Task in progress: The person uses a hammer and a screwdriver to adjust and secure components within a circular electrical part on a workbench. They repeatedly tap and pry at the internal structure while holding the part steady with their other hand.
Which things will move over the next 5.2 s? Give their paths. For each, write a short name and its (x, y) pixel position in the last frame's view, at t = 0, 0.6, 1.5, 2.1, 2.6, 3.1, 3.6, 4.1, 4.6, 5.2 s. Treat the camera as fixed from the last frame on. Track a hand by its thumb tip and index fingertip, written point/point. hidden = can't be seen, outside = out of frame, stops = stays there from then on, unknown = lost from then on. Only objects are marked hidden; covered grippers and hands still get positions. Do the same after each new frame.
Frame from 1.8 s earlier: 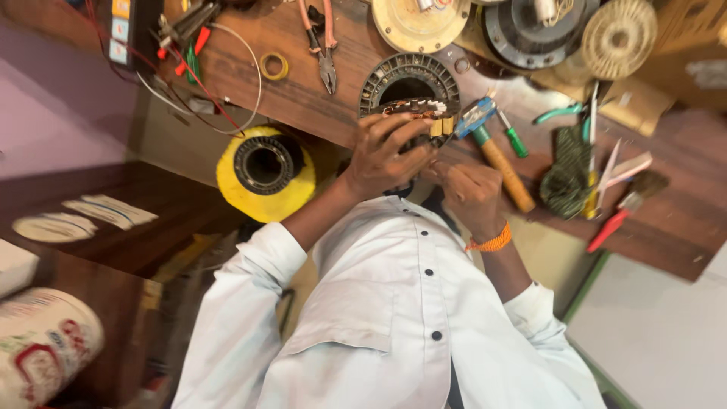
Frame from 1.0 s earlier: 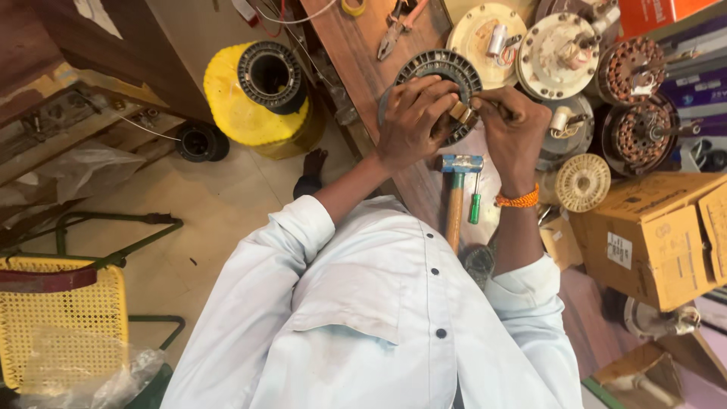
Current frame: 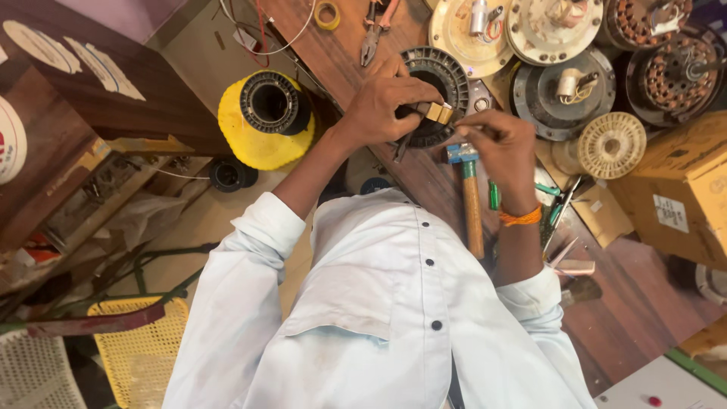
left hand: (414, 115)/(436, 96) (438, 130)/(426, 121) (425, 120)/(447, 77) (413, 122)/(441, 91) (428, 117)/(425, 97) (427, 115)/(436, 84) (422, 121)/(439, 102) (448, 139)/(448, 96) (433, 116)/(430, 83) (427, 120)/(446, 90)
right hand: (460, 128)/(459, 122) (441, 153)/(431, 149) (453, 96)/(453, 91) (432, 148)/(430, 147) (445, 142)/(438, 138) (440, 80)/(441, 77) (465, 134)/(461, 126) (439, 172)/(431, 168) (448, 157)/(438, 152) (436, 74)/(439, 70)

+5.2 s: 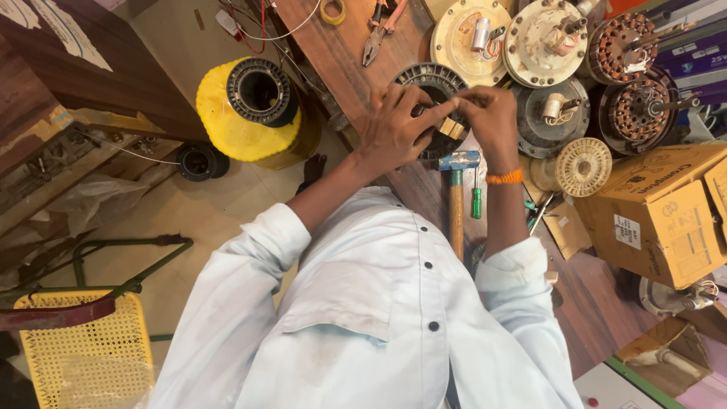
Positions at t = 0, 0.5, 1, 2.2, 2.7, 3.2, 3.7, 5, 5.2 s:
left hand: (430, 131)/(455, 104) (427, 131)/(445, 116) (443, 142)/(444, 112) (424, 136)/(448, 121) (423, 133)/(450, 119) (450, 162)/(447, 104) (436, 133)/(442, 105) (429, 134)/(437, 107) (430, 133)/(439, 106)
right hand: (444, 87)/(447, 84) (459, 154)/(455, 149) (437, 177)/(432, 173) (459, 152)/(458, 145) (455, 158)/(447, 151) (449, 172)/(439, 162) (475, 126)/(477, 125) (493, 103)/(497, 106) (499, 78)/(505, 81)

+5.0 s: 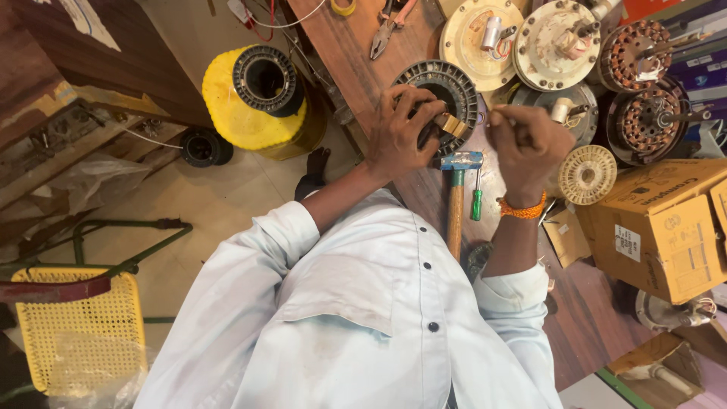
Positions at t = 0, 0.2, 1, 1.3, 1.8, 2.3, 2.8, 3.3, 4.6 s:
left hand: (431, 132)/(440, 105) (432, 131)/(442, 104) (435, 133)/(442, 106) (437, 132)/(443, 104) (433, 134)/(455, 104) (422, 133)/(446, 115) (427, 158)/(440, 147) (440, 140)/(432, 139) (437, 141)/(457, 115)
right hand: (496, 103)/(501, 107) (504, 78)/(510, 81) (515, 114)/(524, 117) (523, 76)/(524, 81) (491, 54)/(497, 56) (482, 190)/(485, 189) (411, 196)/(423, 194) (475, 93)/(484, 97) (440, 179)/(439, 173)

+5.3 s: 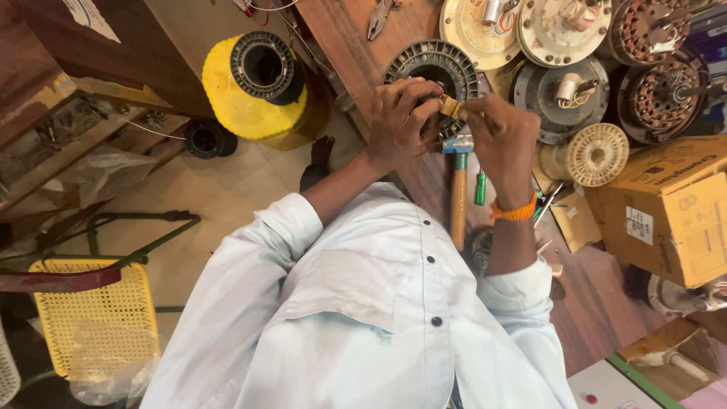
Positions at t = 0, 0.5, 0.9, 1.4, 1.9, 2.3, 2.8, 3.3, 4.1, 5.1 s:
round motor stator with copper windings: (432, 101) (437, 101) (431, 105) (435, 104) (436, 102) (437, 107) (431, 108) (432, 107) (428, 123) (424, 122)
left hand: (437, 109)/(440, 96) (437, 109)/(467, 81) (425, 116)/(453, 99) (446, 126)/(449, 94) (439, 114)/(447, 87) (433, 118)/(457, 98) (422, 121)/(455, 100) (424, 125)/(461, 64) (423, 148)/(426, 92) (452, 119)/(447, 111)
right hand: (464, 112)/(464, 106) (459, 68)/(463, 63) (456, 133)/(453, 128) (449, 152)/(442, 151) (461, 74)/(463, 69) (477, 120)/(482, 115) (464, 130)/(466, 123) (456, 132)/(460, 129) (434, 169)/(425, 180) (433, 162)/(437, 146)

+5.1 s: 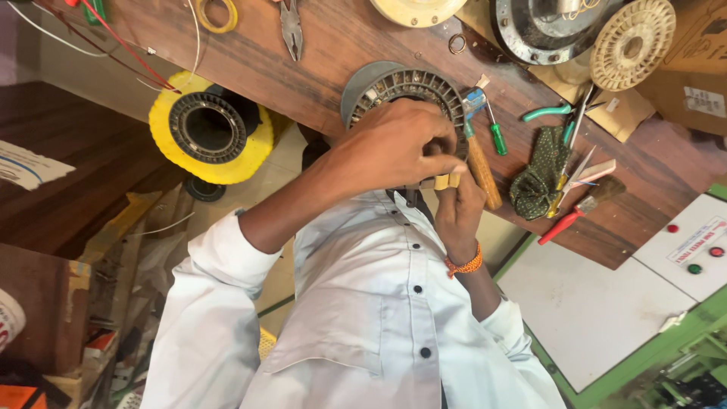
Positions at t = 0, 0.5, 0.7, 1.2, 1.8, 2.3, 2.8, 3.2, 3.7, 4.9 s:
green-handled screwdriver: (495, 131) (495, 131) (495, 131) (495, 131) (516, 129) (579, 133) (567, 176) (539, 182) (516, 205) (524, 180)
left hand: (456, 165)/(444, 147) (421, 148)/(412, 136) (425, 154)/(420, 142) (420, 196)/(433, 153) (437, 192)/(431, 147) (437, 186)/(433, 148) (445, 192)/(436, 164) (445, 187)/(438, 162) (441, 184)/(437, 159) (438, 178)/(440, 156)
right hand: (448, 176)/(444, 155) (435, 183)/(429, 174) (426, 186)/(423, 181) (415, 195)/(416, 186) (517, 120)/(541, 103) (595, 130)/(594, 117) (554, 171)/(635, 142) (526, 182)/(571, 161) (507, 217)/(532, 211) (497, 174)/(518, 167)

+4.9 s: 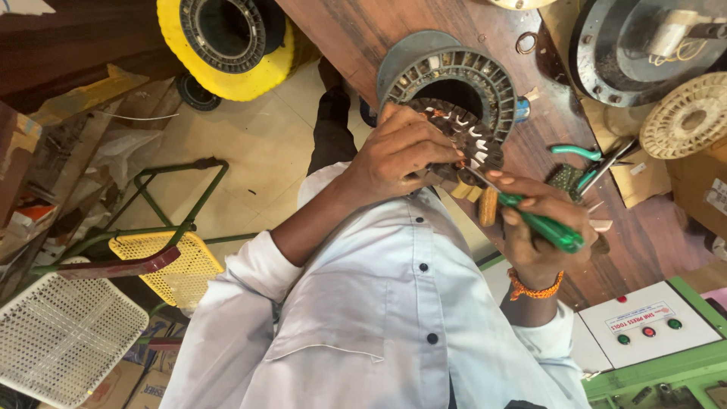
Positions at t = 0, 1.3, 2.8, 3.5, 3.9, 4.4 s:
green-handled screwdriver: (528, 214) (526, 185) (533, 158) (525, 153) stops
left hand: (444, 177)/(456, 156) (445, 172)/(451, 149) (425, 174)/(452, 143) (408, 140)/(426, 140) (417, 178)/(442, 177) (431, 156)/(420, 155)
right hand: (506, 198)/(530, 198) (493, 174)/(517, 163) (536, 142)/(540, 139) (428, 157)/(429, 140) (427, 190)/(431, 181) (501, 136)/(510, 138)

